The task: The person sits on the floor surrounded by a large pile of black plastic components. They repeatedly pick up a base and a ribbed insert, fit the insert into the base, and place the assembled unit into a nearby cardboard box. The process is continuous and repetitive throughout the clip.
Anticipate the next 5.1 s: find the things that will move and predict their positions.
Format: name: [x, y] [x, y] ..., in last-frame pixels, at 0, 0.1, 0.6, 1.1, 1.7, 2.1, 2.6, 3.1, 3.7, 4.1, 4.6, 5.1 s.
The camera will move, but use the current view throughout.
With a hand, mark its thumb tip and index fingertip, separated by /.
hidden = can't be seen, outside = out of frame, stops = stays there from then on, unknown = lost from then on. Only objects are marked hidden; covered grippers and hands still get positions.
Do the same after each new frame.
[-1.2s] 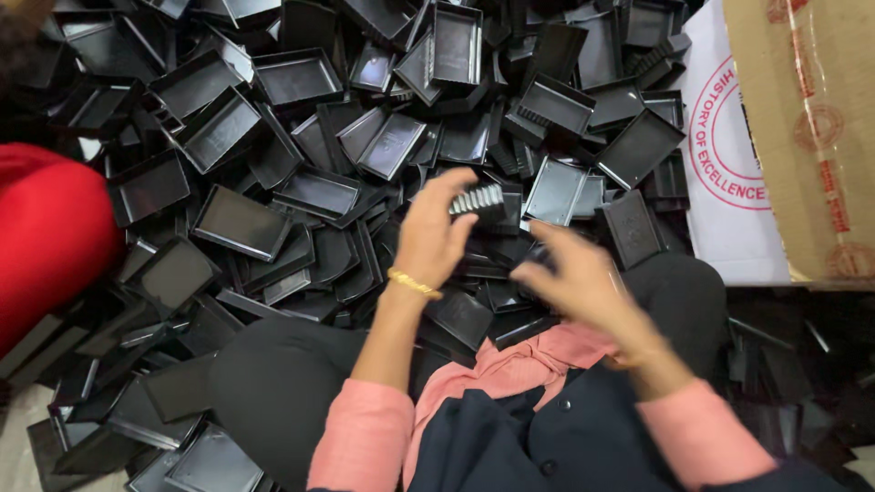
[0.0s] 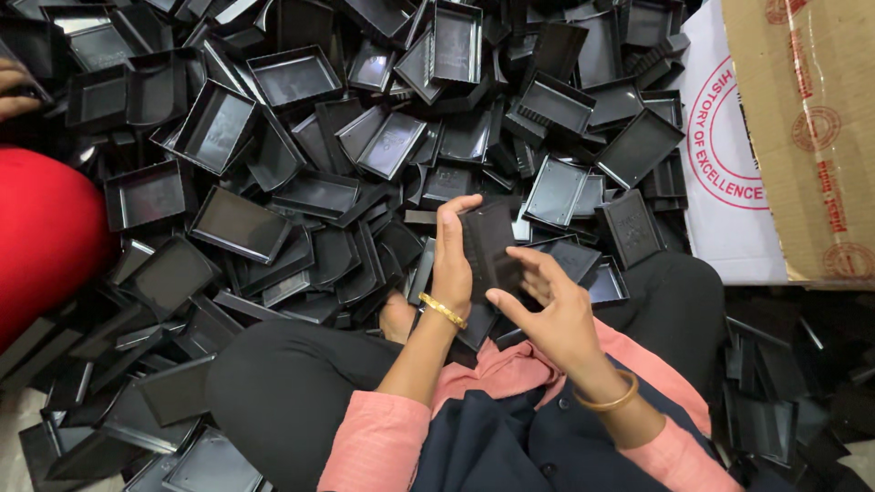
black plastic base: [495, 249] [497, 248] [474, 278] hidden hidden hidden hidden hidden hidden hidden hidden hidden
black ribbed plastic insert: hidden hidden hidden hidden [496, 228] [490, 262] [486, 252] [498, 252] hidden hidden hidden hidden
black plastic base: hidden hidden hidden hidden [571, 189] [506, 261] [499, 254] [489, 272] hidden hidden hidden hidden
black plastic base: hidden hidden hidden hidden hidden hidden hidden hidden [499, 229] [472, 231] [469, 254] [490, 261]
black ribbed plastic insert: [571, 261] [571, 261] [571, 261] [571, 261] [571, 261] [571, 261] [571, 261] [571, 261] [571, 261] [556, 261] [548, 262] [515, 255]
left hand: [444, 213]/[478, 200] [445, 212]/[482, 199] [427, 200]/[434, 220] [492, 247]/[489, 230] [513, 240]/[481, 187] [470, 219]/[497, 212] [453, 220]/[484, 203] [455, 195]/[450, 222] [512, 255]/[506, 245] [432, 197]/[457, 173] [441, 205]/[478, 195] [461, 222]/[488, 205]
right hand: [493, 298]/[510, 250] [492, 299]/[507, 253] [501, 300]/[509, 276] [835, 118]/[803, 111] [605, 201]/[614, 179] [513, 261]/[524, 226] [495, 279]/[503, 235] [507, 287]/[504, 271] [661, 246]/[636, 217] [581, 275]/[566, 248] [574, 273]/[557, 230] [496, 285]/[516, 225]

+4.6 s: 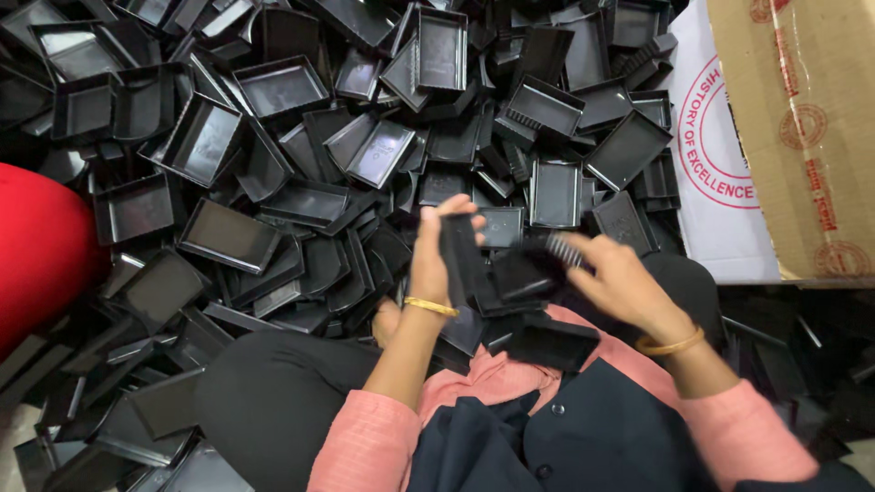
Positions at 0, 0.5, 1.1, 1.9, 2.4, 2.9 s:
black plastic base: [461, 260] [482, 266] [484, 265] [476, 275] [511, 275] hidden
black ribbed plastic insert: [533, 268] [498, 261] [495, 262] [484, 277] [511, 266] hidden
left hand: [431, 211]/[468, 201] [451, 228]/[478, 210] [448, 223]/[485, 205] [458, 226]/[486, 212] [486, 232]/[462, 239] [463, 354]/[481, 299]
right hand: [566, 276]/[548, 234] [486, 291]/[505, 230] [478, 295]/[506, 229] [491, 296]/[492, 244] [550, 281]/[564, 271] [521, 343]/[506, 268]

